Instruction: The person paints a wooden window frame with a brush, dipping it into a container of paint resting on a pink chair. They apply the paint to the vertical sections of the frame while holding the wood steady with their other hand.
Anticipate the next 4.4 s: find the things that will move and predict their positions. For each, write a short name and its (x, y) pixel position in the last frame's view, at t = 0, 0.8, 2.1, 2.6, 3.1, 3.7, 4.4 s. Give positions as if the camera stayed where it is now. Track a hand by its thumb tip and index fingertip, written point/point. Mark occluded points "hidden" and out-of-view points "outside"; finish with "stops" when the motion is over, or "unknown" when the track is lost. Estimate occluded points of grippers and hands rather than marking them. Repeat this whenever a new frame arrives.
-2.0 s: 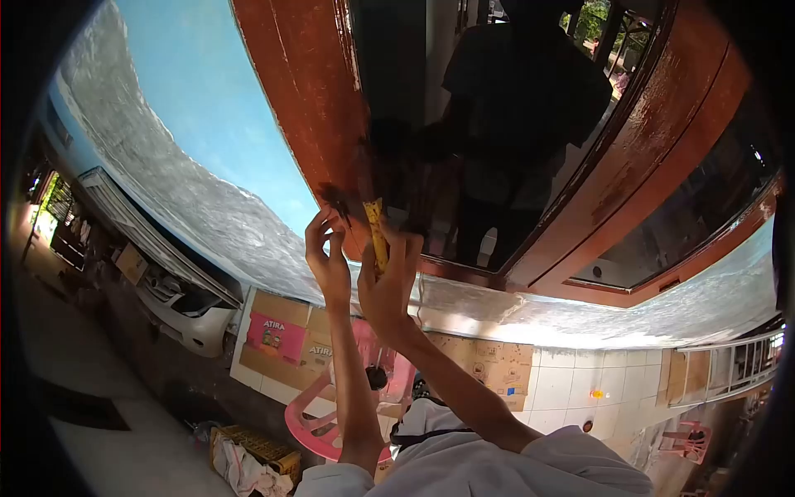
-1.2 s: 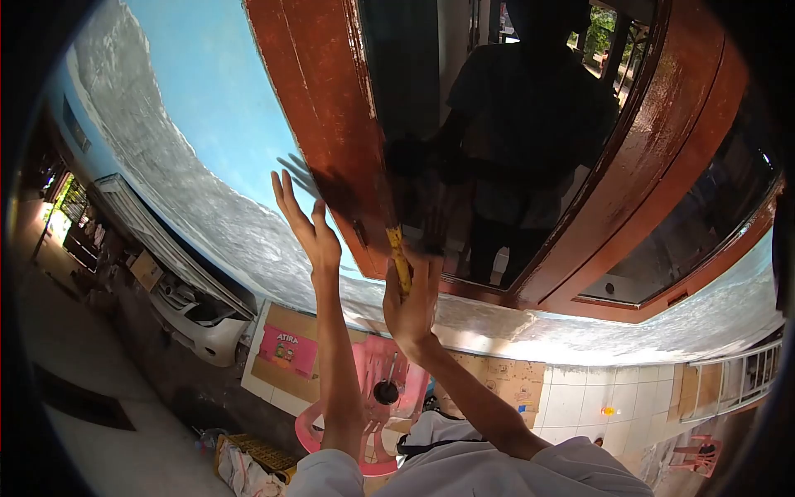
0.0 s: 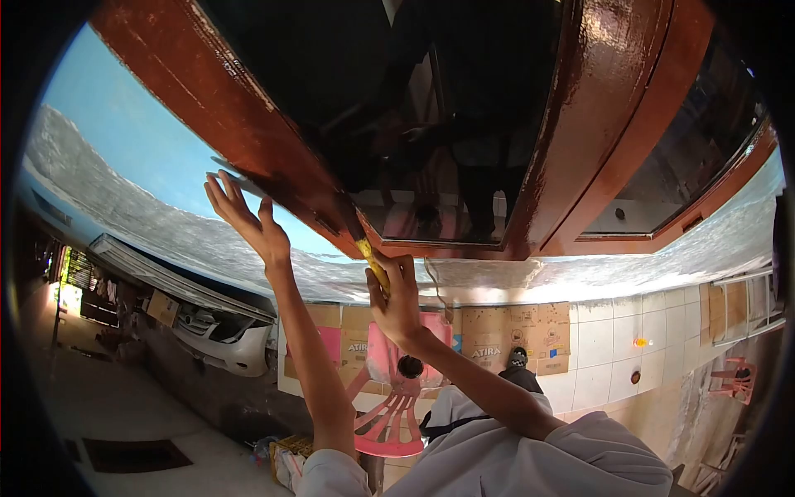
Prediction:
yellow-handled paintbrush: (365, 248) (367, 243) (293, 188) (312, 214) (350, 233) (359, 246) (355, 236)
left hand: (266, 192)/(208, 178) (289, 215)/(233, 201) (263, 202)/(199, 187) stops
right hand: (371, 275)/(372, 250) (372, 266)/(374, 246) (307, 231)/(309, 197) (324, 248)/(326, 218) (358, 260)/(361, 239) (368, 273)/(368, 252) (363, 264)/(364, 241)

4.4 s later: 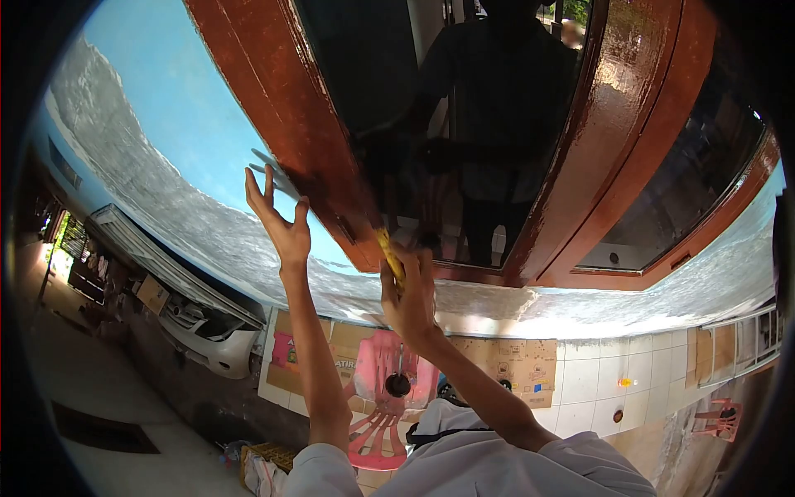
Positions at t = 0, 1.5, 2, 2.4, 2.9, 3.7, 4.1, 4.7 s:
yellow-handled paintbrush: (383, 239) (385, 261) (391, 270) (392, 274) (360, 161) (331, 145) (325, 149) (343, 181)
left hand: (304, 197)/(248, 168) (312, 195)/(253, 170) (321, 208)/(266, 180) stops
right hand: (386, 265)/(391, 243) (387, 285)/(390, 265) (392, 291)/(395, 271) (393, 295)/(398, 276) (371, 202)/(379, 166) (341, 195)/(342, 155) (329, 198)/(337, 164) (343, 220)/(353, 188)

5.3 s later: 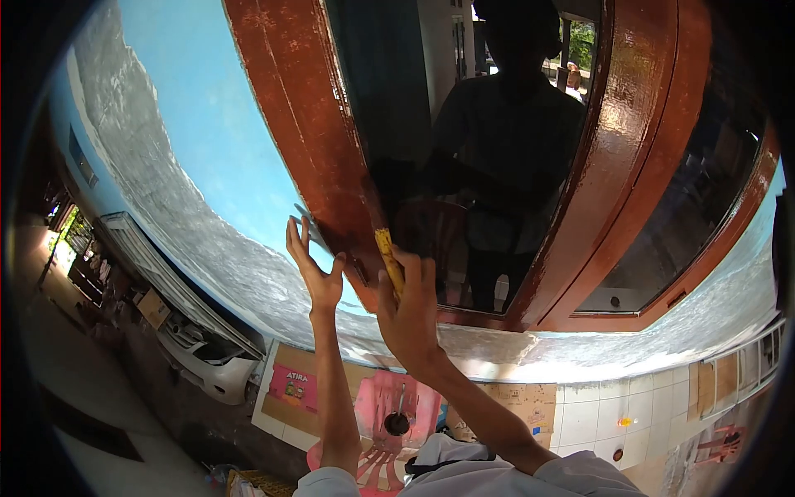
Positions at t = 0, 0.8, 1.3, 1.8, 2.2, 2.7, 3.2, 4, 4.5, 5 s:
yellow-handled paintbrush: (384, 241) (362, 212) (368, 190) (369, 202) (374, 201) (392, 191) (378, 220) (357, 212) (369, 207) (370, 193)
right hand: (384, 273)/(393, 248) (360, 252)/(373, 225) (370, 233)/(380, 207) (370, 240)/(381, 216) (386, 240)/(395, 208) (413, 216)/(388, 210) (386, 246)/(383, 236) (355, 244)/(369, 225) (370, 241)/(386, 219) (376, 232)/(380, 204)

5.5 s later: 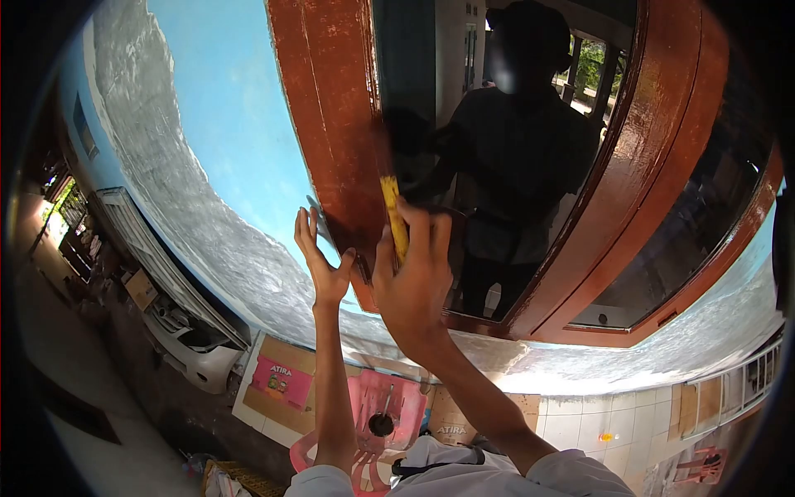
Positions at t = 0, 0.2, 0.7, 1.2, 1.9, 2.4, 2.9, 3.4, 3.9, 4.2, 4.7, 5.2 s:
yellow-handled paintbrush: (390, 191) (394, 226) (401, 265) (403, 280) (410, 252) (385, 150) (380, 181) (380, 182) (389, 165) (395, 245) (401, 275) (407, 293)
right hand: (390, 233)/(400, 207) (394, 262)/(406, 237) (400, 293)/(409, 273) (404, 305)/(412, 288) (412, 281)/(424, 260) (386, 198)/(398, 169) (380, 225)/(392, 195) (377, 225)/(390, 198) (387, 205)/(403, 180) (395, 275)/(405, 256) (402, 299)/(411, 283) (408, 315)/(415, 299)

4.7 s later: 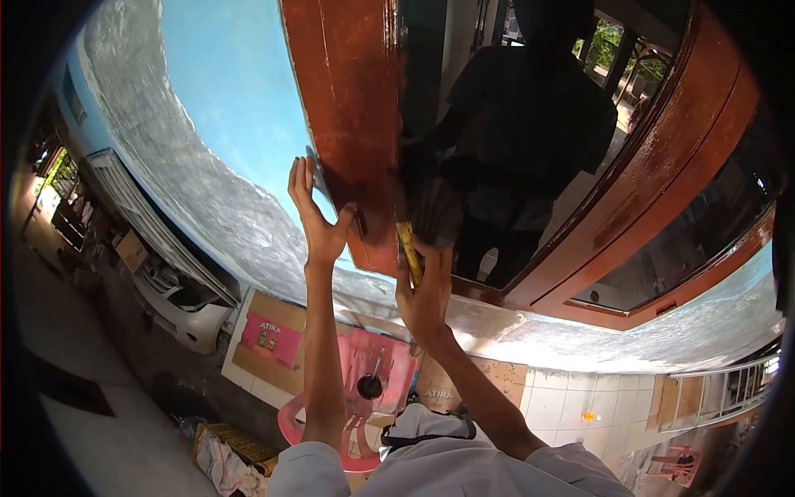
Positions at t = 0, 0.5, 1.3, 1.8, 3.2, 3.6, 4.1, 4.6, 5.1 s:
yellow-handled paintbrush: (405, 234) (408, 254) (399, 272) (399, 266) (404, 254) (404, 256) (403, 266) (402, 271) (397, 277)
left hand: (350, 203)/(302, 159) (351, 210)/(308, 167) (358, 213)/(315, 173) (359, 212)/(315, 173) (357, 215)/(311, 174) (356, 218)/(314, 178) (355, 228)/(319, 187) (362, 224)/(320, 187) (363, 223)/(319, 187)
right hand: (405, 260)/(416, 243) (408, 278)/(417, 261) (399, 298)/(404, 280) (397, 289)/(406, 273) (404, 279)/(413, 261) (402, 278)/(411, 262) (401, 289)/(410, 271) (400, 294)/(408, 279) (393, 299)/(402, 286)

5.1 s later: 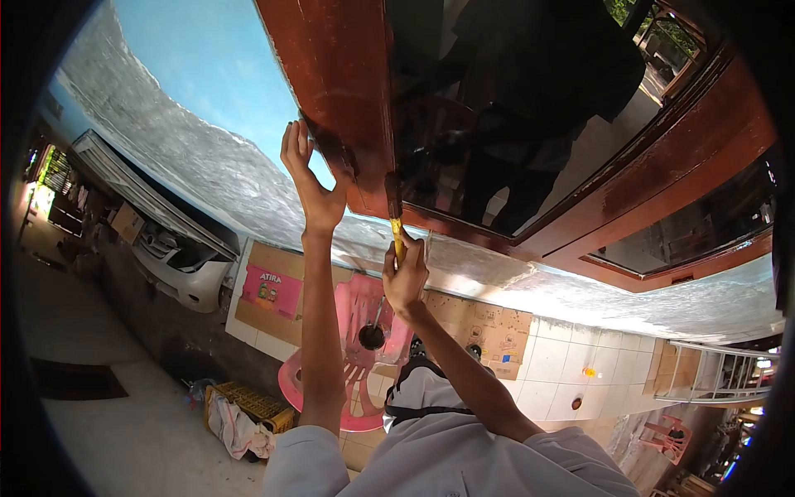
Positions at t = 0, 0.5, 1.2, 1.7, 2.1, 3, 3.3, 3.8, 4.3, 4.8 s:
yellow-handled paintbrush: (396, 224) (411, 199) outside outside outside (386, 56) (386, 47) (385, 77) (391, 155) (398, 289)
left hand: (352, 163)/(296, 125) (341, 165)/(287, 123) (319, 144)/(259, 104) (322, 144)/(261, 105) (321, 147)/(261, 106) (321, 148)/(263, 106) (324, 149)/(266, 106) (326, 150)/(269, 106) (323, 152)/(269, 107) (315, 236)/(314, 222)
right hand: (392, 250)/(401, 235) (408, 230)/(427, 208) (392, 34)/outside (382, 52)/outside (375, 48)/outside (382, 115)/(405, 78) (377, 99)/(404, 63) (383, 124)/(408, 93) (391, 195)/(409, 170) (413, 302)/(407, 297)

